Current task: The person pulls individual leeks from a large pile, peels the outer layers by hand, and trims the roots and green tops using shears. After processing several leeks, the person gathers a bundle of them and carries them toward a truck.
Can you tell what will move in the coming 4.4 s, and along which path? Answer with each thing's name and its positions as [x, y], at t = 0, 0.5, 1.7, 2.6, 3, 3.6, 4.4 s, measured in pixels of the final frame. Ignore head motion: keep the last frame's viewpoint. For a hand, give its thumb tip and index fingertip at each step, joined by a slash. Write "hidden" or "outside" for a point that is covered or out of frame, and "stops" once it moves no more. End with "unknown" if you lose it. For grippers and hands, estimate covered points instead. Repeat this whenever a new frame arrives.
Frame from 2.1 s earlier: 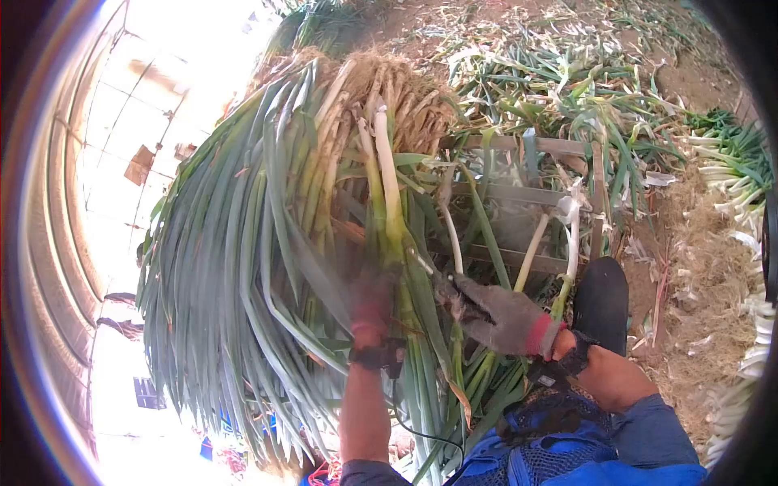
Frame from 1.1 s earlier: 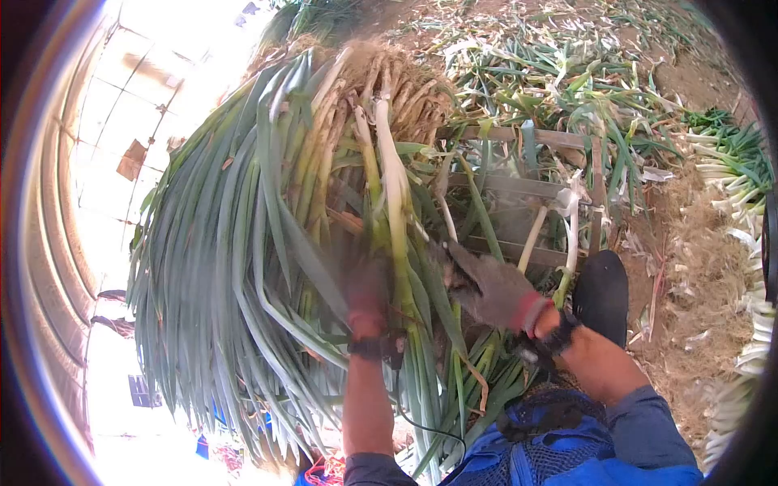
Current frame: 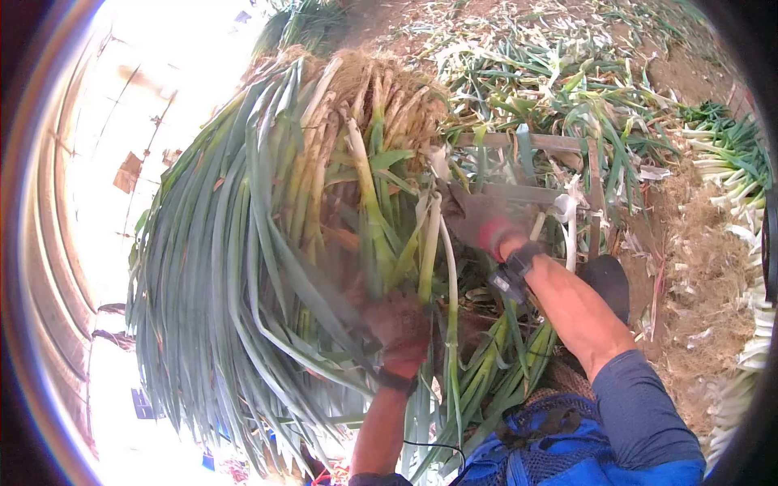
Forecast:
metal air gun with thin nozzle: [447, 202] [473, 251] [532, 279] [399, 192] [372, 146] [428, 226] [473, 307]
thick white-stemmed leek: [424, 292] [432, 286] [511, 308] [534, 327] stops
yellow-green leek: [381, 243] [381, 243] [381, 243] [375, 231] [379, 223] [396, 290] [441, 301]
left hand: [422, 307]/[404, 295] [429, 312]/[420, 306] [514, 334]/[497, 319] [390, 250]/[364, 239] [401, 248]/[372, 237] [413, 312]/[391, 296] [456, 329]/[430, 311]
right hand: [455, 218]/[456, 186] [487, 276]/[486, 242] [542, 308]/[541, 271] [410, 210]/[404, 176] [381, 162]/[383, 140] [441, 253]/[428, 217] [503, 342]/[483, 299]

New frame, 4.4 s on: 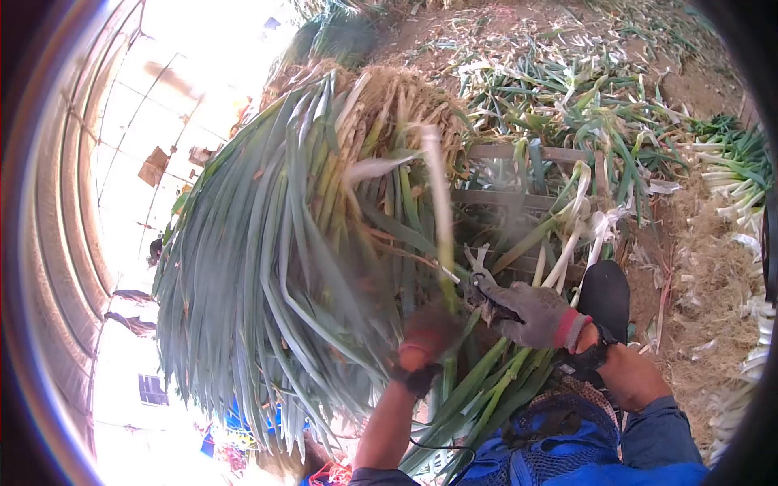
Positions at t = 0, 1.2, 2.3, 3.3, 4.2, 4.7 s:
metal air gun with thin nozzle: [475, 292] [476, 245] [466, 226] [460, 189] [463, 238] [524, 230]
yellow-green leek: [449, 289] [514, 278] [514, 278] [514, 278] [514, 278] hidden
medium leek: hidden [399, 212] [445, 202] [426, 213] [439, 259] [514, 288]
left hand: [461, 319]/[439, 303] [399, 263]/[392, 250] [433, 229]/[422, 217] [431, 224]/[427, 214] [444, 282]/[431, 273] [437, 236]/[417, 218]
right hand: [500, 325]/[484, 285] [491, 273]/[483, 238] [470, 244]/[470, 211] [469, 206]/[468, 182] [474, 256]/[473, 228] [530, 254]/[531, 227]

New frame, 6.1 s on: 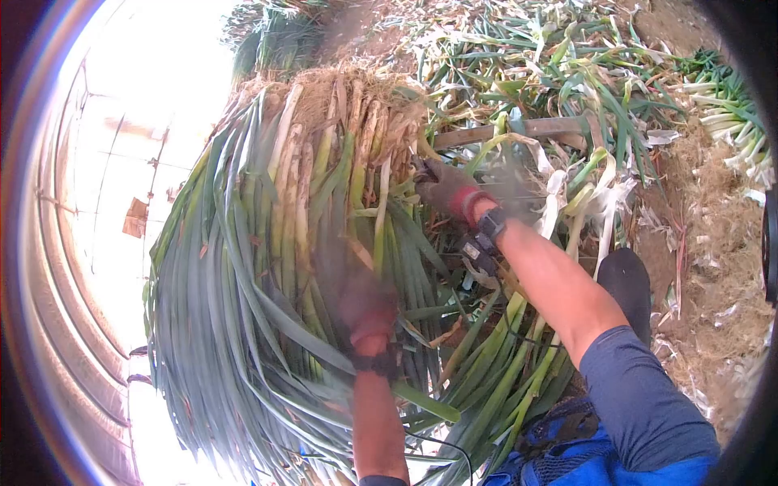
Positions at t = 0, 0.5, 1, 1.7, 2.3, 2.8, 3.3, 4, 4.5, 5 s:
metal air gun with thin nozzle: [423, 170] [459, 267] [497, 274] [489, 303] [453, 290] [447, 302] [424, 322] [328, 219] [402, 289] [480, 290]
thin leek: [378, 261] [411, 286] [477, 331] [429, 324] stops
slender curved leek: hidden hidden hidden hidden hidden [311, 218] [355, 260] [356, 275] [408, 272] hidden
bunch of unpeeled leeks: hidden hidden [239, 238] [236, 214] [322, 255] [340, 255] hidden hidden hidden hidden
left hand: [387, 285]/[371, 278] [420, 318]/[402, 316] [463, 363]/[445, 338] [235, 214]/[236, 219] [396, 397]/[389, 393] [315, 211]/[299, 210] [369, 285]/[357, 281] [374, 291]/[367, 289] [426, 323]/[412, 315] [262, 289]/[233, 273]
right hand: [418, 181]/[421, 175] [470, 291]/[465, 256] [510, 299]/[505, 263] [511, 332]/[496, 294] [474, 322]/[457, 281] [470, 330]/[449, 293] [453, 351]/[436, 308] [351, 242]/[340, 203] [424, 312]/[405, 274] [502, 316]/[489, 276]

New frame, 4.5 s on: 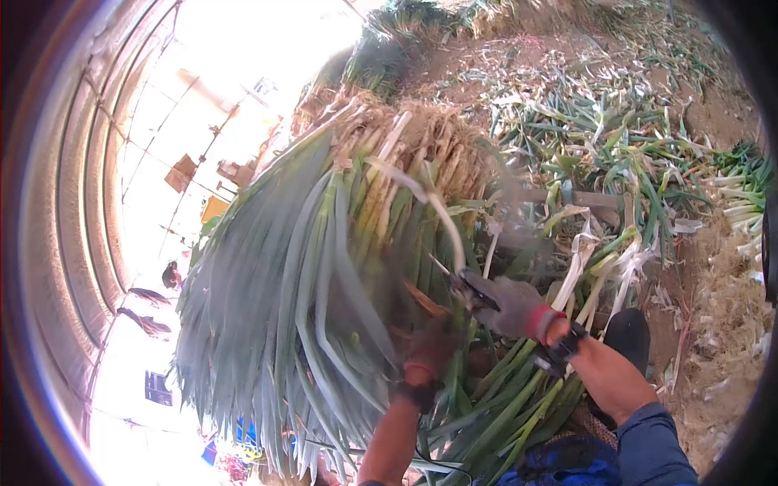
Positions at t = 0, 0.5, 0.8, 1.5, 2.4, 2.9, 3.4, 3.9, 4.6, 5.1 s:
metal air gun with thin nozzle: [463, 287] [517, 307] [515, 315] [451, 309] [386, 216] [388, 198] [445, 308] [443, 280] [512, 288] [512, 318]
large broad-leaved leek: hidden [336, 214] [337, 227] [365, 256] [378, 252] [388, 274] [392, 280] [414, 322] [503, 360] [476, 335]
left hand: [464, 330]/[451, 323] [349, 254]/[330, 233] [336, 263]/[336, 256] [386, 330]/[368, 314] [390, 288]/[368, 276] [401, 309]/[379, 302] [405, 317]/[386, 307] [433, 345]/[411, 330] [497, 401]/[488, 387] [273, 271]/[251, 252]
right hand: [476, 308]/[467, 277] [530, 331]/[526, 298] [525, 341]/[518, 311] [469, 336]/[459, 294] [394, 229]/[395, 207] [397, 216]/[400, 192] [462, 339]/[449, 303] [460, 307]/[451, 264] [523, 311]/[524, 276] [522, 344]/[516, 315]

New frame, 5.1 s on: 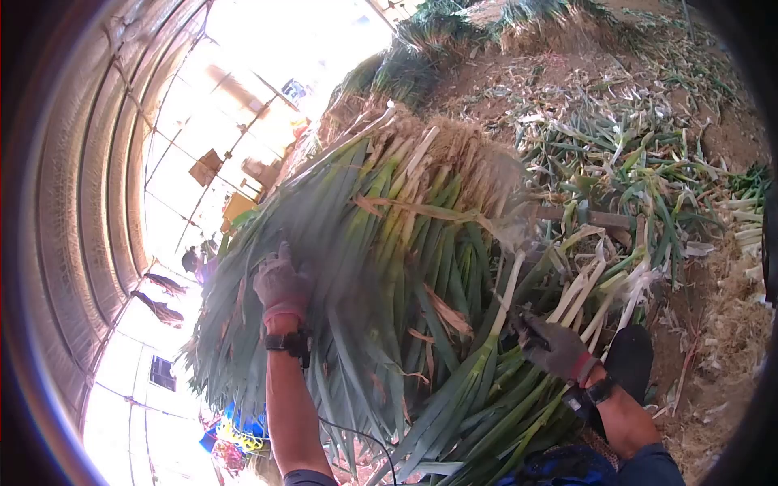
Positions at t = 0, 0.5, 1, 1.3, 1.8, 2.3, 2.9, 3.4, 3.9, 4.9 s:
metal air gun with thin nozzle: [520, 324] [513, 330] [507, 325] [536, 324] [572, 334] [562, 342] [500, 352] [470, 241] [524, 341] [527, 336]
pale-stemmed leek: hidden hidden hidden [462, 264] [455, 248] [468, 264] [449, 312] [449, 314] [476, 321] [551, 337]
large unpeeled leek: hidden [386, 214] [401, 226] stops
bunch of leafy leeks: [304, 225] [338, 245] [362, 250] [352, 251] stops
left hand: [302, 265]/[283, 246] [362, 362]/[339, 339] [426, 380]/[413, 356] [495, 274]/[495, 255] [475, 261]/[473, 262] [470, 298]/[473, 303] [453, 330]/[448, 325] [448, 333]/[441, 329] [477, 354]/[473, 345] [477, 324]/[474, 322]
right hand: [528, 348]/[524, 322] [524, 352]/[517, 321] [520, 349]/[512, 313] [538, 352]/[539, 322] [577, 358]/[579, 328] [570, 367]/[569, 333] [511, 372]/[502, 339] [478, 259]/[476, 233] [532, 365]/[530, 332] [535, 353]/[534, 330]

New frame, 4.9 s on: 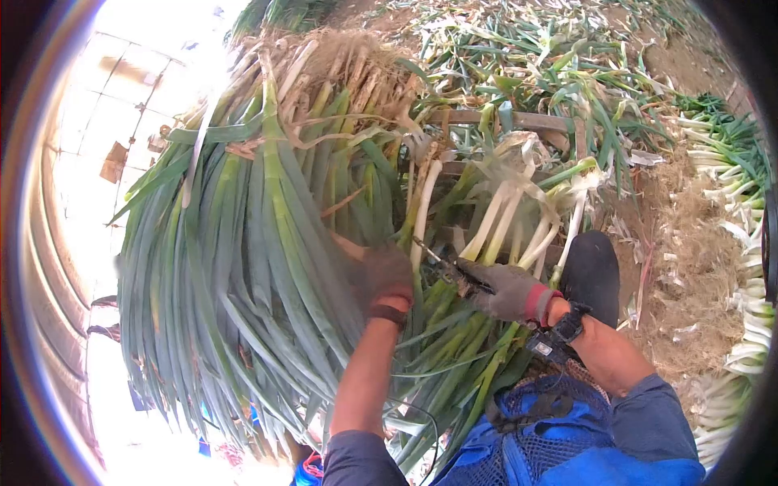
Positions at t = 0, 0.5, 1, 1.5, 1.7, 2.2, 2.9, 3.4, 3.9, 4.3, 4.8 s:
metal air gun with thin nozzle: [456, 272] [454, 274] [427, 221] [427, 210] [416, 177] [436, 215] [513, 264] [449, 283] [467, 283] [475, 285] [558, 262]
small leek: [404, 237] [389, 239] [382, 246] [386, 249] [385, 250] [390, 254] [410, 276] [410, 276] [410, 276] hidden hidden
large unpeeled leek: [274, 164] [274, 164] [274, 164] [274, 164] [274, 164] [274, 164] [274, 177] [281, 157] [291, 165] stops
long flat knife: [203, 131] [203, 131] [203, 131] [203, 131] [203, 131] [203, 131] [203, 131] [203, 131] [220, 118] [246, 88] [646, 225]
left hand: [395, 259]/[392, 257] [394, 264]/[374, 256] [392, 267]/[369, 263] [393, 267]/[375, 259] [391, 266]/[375, 259] [394, 271]/[377, 259] [315, 206]/[289, 189] [295, 188]/[265, 168] [220, 156]/[211, 158] [241, 187]/[245, 172] [572, 289]/[569, 277]
right hand: [469, 293]/[462, 262] [468, 298]/[459, 268] [433, 236]/[434, 213] [431, 223]/[432, 207] [419, 195]/[424, 173] [439, 231]/[438, 210] [522, 293]/[514, 252] [469, 315]/[452, 273] [483, 310]/[470, 274] [487, 314]/[474, 275] [556, 284]/[556, 262]

